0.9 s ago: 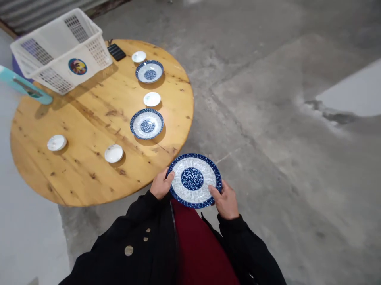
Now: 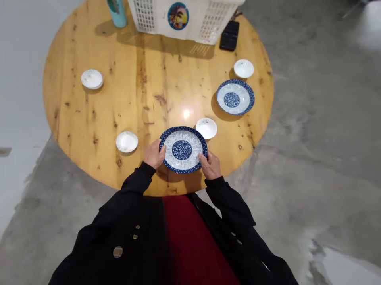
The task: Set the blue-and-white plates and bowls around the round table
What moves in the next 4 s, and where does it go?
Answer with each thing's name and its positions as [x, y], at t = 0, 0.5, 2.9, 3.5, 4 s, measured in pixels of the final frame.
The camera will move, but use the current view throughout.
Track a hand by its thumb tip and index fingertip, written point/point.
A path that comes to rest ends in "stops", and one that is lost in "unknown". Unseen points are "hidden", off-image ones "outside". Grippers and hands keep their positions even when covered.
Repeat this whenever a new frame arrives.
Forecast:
blue-and-white plate: [183, 150] [179, 147] [310, 183] [323, 135] [280, 93]
right hand: [200, 154]/[204, 161] [196, 150]/[198, 147] [340, 188]/[319, 183] [344, 134]/[328, 136] [302, 85]/[290, 90]

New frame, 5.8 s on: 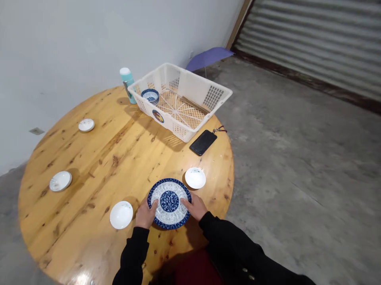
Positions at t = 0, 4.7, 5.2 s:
blue-and-white plate: [170, 203] [185, 121] [188, 122]

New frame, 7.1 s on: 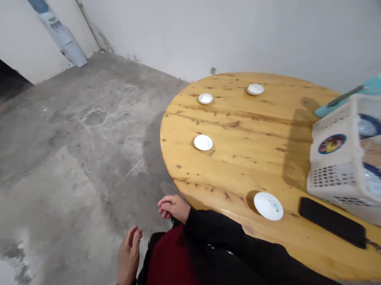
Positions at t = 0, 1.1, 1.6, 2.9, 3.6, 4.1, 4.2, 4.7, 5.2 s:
small white dish: [255, 89] [255, 89] [255, 89] [262, 83] [208, 92] [206, 100] [206, 99] [202, 97] [182, 101]
left hand: [139, 230]/[140, 228] [130, 119]/[134, 123] [151, 89]/[152, 96] [259, 74]/[256, 79] [213, 80]/[210, 81] [210, 87]/[214, 90] [211, 87]/[213, 90] [208, 89]/[207, 90] unknown
right hand: [161, 208]/[160, 207] [137, 124]/[138, 126] [161, 93]/[162, 95] [187, 87]/[185, 92] [210, 84]/[208, 91] [207, 96]/[210, 104] [208, 96]/[209, 102] [201, 97]/[200, 96] [180, 99]/[180, 100]

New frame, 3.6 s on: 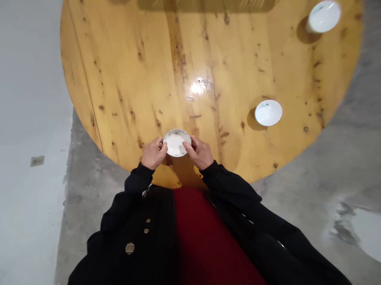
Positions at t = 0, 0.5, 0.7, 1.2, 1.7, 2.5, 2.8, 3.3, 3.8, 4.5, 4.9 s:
small white dish: [177, 142] [177, 142] [177, 141] [181, 148] [211, 173] [296, 201] [315, 165] [279, 112] [260, 106] [249, 108] [269, 111]
left hand: [165, 143]/[165, 148] [168, 143]/[163, 137] [168, 141]/[165, 138] [176, 144]/[176, 145] unknown
right hand: [185, 143]/[184, 141] [185, 141]/[190, 132] [184, 139]/[187, 134] [194, 148]/[194, 150] [229, 179]/[227, 178] [336, 217]/[320, 210] [357, 171]/[338, 167] [312, 107]/[299, 107] [285, 102]/[273, 99] [274, 100]/[268, 101] [293, 105]/[295, 107]

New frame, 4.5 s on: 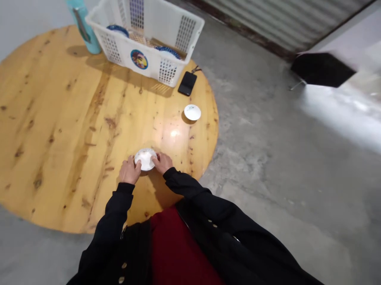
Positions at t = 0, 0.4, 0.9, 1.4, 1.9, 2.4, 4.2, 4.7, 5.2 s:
small white dish: [145, 159] [156, 166] [216, 177] [256, 175] [238, 131] [203, 110] [194, 112] [215, 100] [226, 64]
left hand: [139, 161]/[136, 157] [150, 166]/[149, 166] [215, 177]/[210, 175] [257, 175]/[250, 175] [239, 128]/[237, 130] [204, 109]/[198, 111] unknown
right hand: [152, 157]/[153, 157] [162, 165]/[164, 168] [224, 177]/[221, 177] [264, 175]/[256, 175] [249, 126]/[243, 127] [210, 106]/[205, 108] [198, 106]/[196, 108] [217, 95]/[208, 98] [230, 59]/[223, 60]

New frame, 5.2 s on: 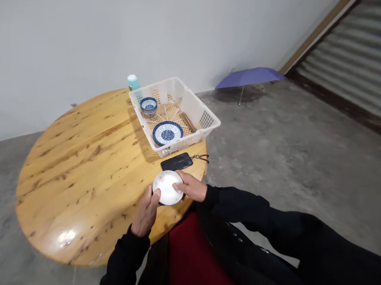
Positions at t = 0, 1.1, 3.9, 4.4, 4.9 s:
small white dish: [168, 187] [170, 102] stops
left hand: [158, 186]/[164, 182] [171, 101]/[170, 102] [142, 155]/[144, 156] [164, 181]/[167, 183] [166, 186]/[168, 187]
right hand: [171, 187]/[172, 180] [172, 101]/[171, 102] unknown

